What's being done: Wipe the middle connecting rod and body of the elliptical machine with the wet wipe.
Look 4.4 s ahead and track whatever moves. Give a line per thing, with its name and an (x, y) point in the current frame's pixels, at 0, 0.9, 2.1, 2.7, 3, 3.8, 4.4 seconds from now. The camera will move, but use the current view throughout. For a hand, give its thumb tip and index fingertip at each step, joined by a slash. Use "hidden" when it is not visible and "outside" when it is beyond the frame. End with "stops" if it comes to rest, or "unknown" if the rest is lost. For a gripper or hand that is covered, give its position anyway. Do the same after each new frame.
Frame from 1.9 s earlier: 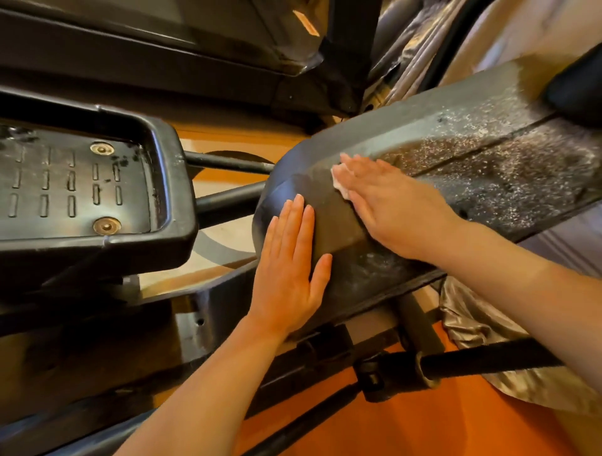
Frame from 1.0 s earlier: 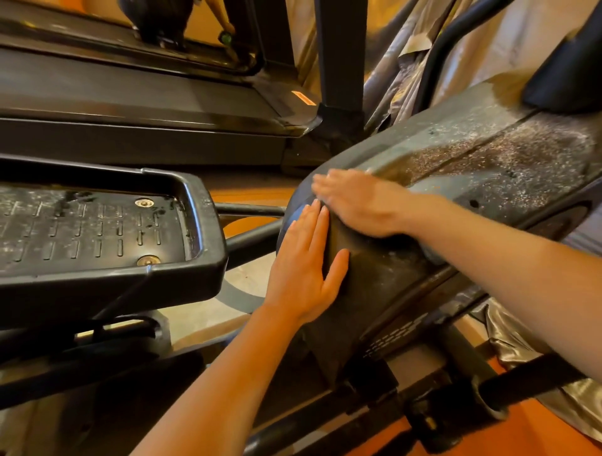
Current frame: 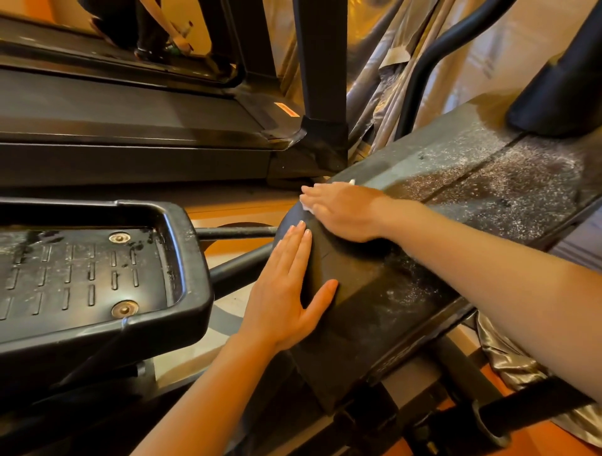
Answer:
white wet wipe: (318, 198) (414, 146) (385, 164) (405, 213) (462, 154) (404, 257) (383, 304)
left hand: (336, 279)/(309, 226) (376, 230)/(349, 183) (377, 233)/(347, 185) (373, 241)/(347, 191) (369, 246)/(347, 196) (341, 245)/(339, 205) (338, 246)/(333, 208)
right hand: (315, 199)/(307, 187) (392, 154)/(387, 165) (366, 177)/(350, 165) (385, 228)/(359, 202) (467, 155)/(455, 137) (407, 305)/(365, 276) (367, 355)/(351, 307)

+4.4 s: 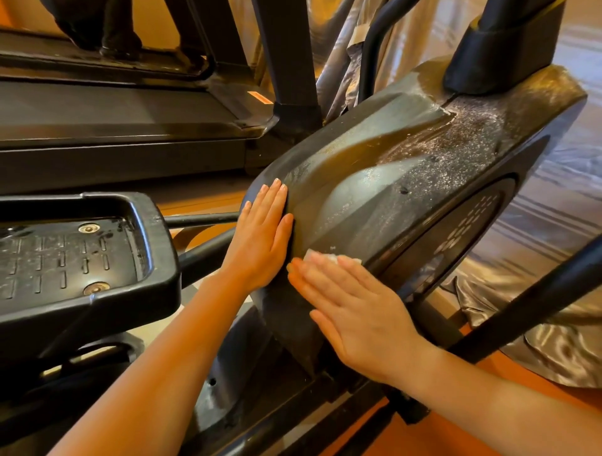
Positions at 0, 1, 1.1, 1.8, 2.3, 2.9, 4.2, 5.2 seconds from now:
white wet wipe: (329, 260) (329, 271) (330, 261) (332, 231) (333, 209) (365, 192) (422, 171) (484, 99)
left hand: (289, 214)/(283, 181) (291, 223)/(282, 192) (291, 224)/(283, 192) (285, 228)/(282, 195) (287, 232)/(282, 200) (291, 236)/(280, 201) (380, 198)/(381, 164) (382, 195)/(361, 155)
right hand: (316, 306)/(301, 267) (317, 316)/(299, 281) (327, 300)/(309, 265) (345, 219)/(342, 190) (329, 240)/(322, 209) (353, 210)/(361, 174) (399, 207)/(406, 174) (476, 115)/(482, 96)

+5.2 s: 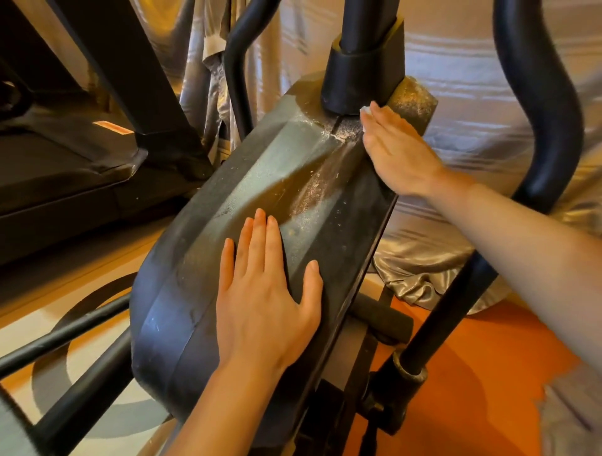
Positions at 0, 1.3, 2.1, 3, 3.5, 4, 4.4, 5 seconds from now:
white wet wipe: (367, 116) (313, 170) (323, 227) (306, 197) (325, 170) (317, 192) (327, 212) (316, 180)
left hand: (313, 257)/(271, 209) (323, 261)/(273, 205) (327, 296)/(262, 211) (325, 300)/(248, 223) (323, 301)/(247, 220) (321, 300)/(249, 223) (323, 303)/(249, 223) (325, 307)/(249, 222)
right hand: (366, 134)/(363, 112) (320, 199)/(295, 172) (348, 244)/(310, 227) (312, 224)/(293, 193) (337, 187)/(325, 159) (330, 210)/(315, 181) (333, 242)/(314, 206) (330, 191)/(313, 165)

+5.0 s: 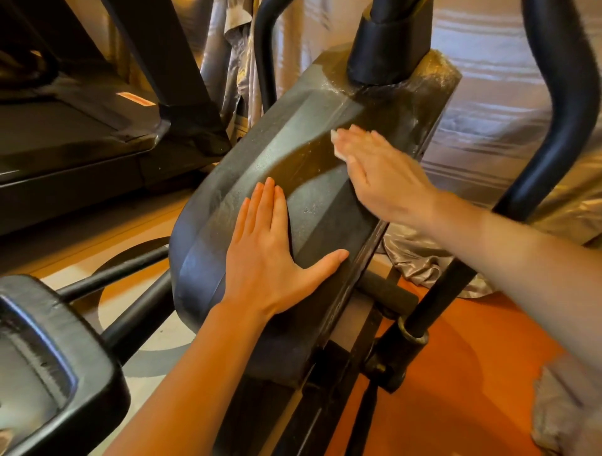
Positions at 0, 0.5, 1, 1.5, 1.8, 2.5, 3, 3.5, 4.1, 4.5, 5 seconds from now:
white wet wipe: (340, 145) (343, 181) (361, 156) (352, 190) (407, 121) (417, 92) (345, 164) (312, 184) (316, 122) (266, 164) (244, 146)
left hand: (345, 250)/(279, 178) (349, 254)/(281, 178) (349, 254)/(283, 177) (348, 252)/(282, 177) (345, 249)/(281, 177) (347, 247)/(281, 177) (349, 246)/(283, 172) (338, 256)/(256, 180) (332, 251)/(247, 181) (313, 236)/(242, 184) (293, 227)/(224, 190)
right hand: (352, 155)/(337, 132) (361, 199)/(332, 176) (368, 174)/(355, 142) (365, 216)/(341, 185) (413, 135)/(409, 107) (420, 106)/(419, 83) (359, 169)/(334, 145) (326, 184)/(298, 163) (320, 131)/(308, 111) (271, 180)/(245, 157) (248, 154)/(230, 141)

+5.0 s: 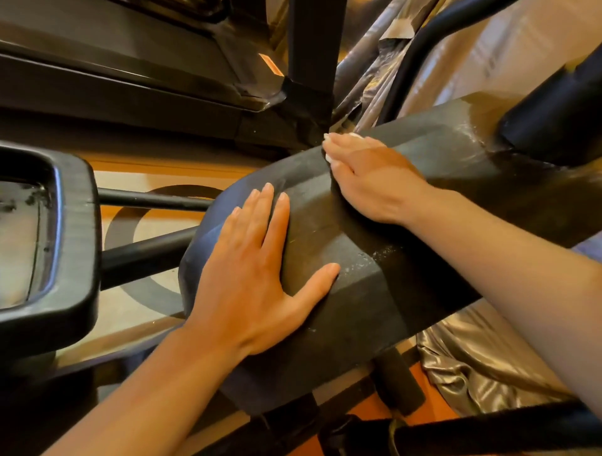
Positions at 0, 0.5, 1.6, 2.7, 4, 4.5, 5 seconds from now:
white wet wipe: (337, 148) (348, 142) (325, 266) (339, 289) (432, 256) (450, 220) (542, 230)
left hand: (338, 265)/(288, 181) (335, 264)/(287, 190) (283, 329)/(223, 219) (286, 315)/(252, 243) (336, 313)/(307, 247) (419, 279)/(381, 224) (414, 278)/(381, 223)
right hand: (336, 157)/(325, 135) (346, 152)/(343, 145) (343, 302)/(310, 255) (346, 319)/(331, 270) (436, 287)/(429, 236) (456, 236)/(457, 187) (537, 252)/(552, 214)

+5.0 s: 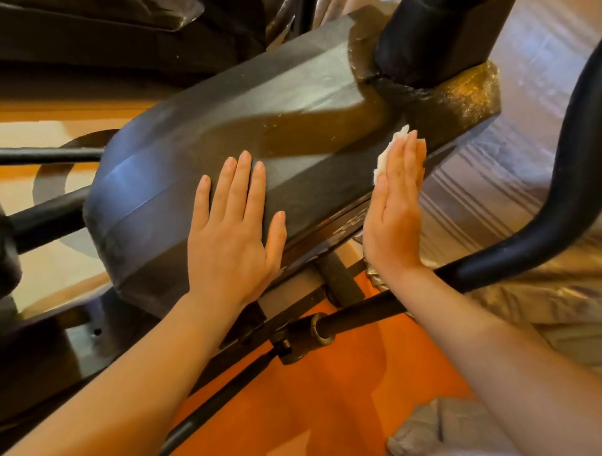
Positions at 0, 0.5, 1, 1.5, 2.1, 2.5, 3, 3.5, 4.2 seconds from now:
white wet wipe: (388, 155) (403, 141) (367, 166) (301, 219) (351, 374) (436, 441) outside outside outside
left hand: (277, 207)/(253, 162) (279, 210)/(255, 164) (284, 209)/(259, 163) (258, 260)/(248, 206) (293, 447)/(295, 381) outside/(414, 443) outside outside outside
right hand: (382, 175)/(399, 140) (396, 157)/(416, 127) (361, 187)/(369, 153) (296, 242)/(292, 209) (370, 389)/(349, 360) outside/(443, 431) outside outside outside

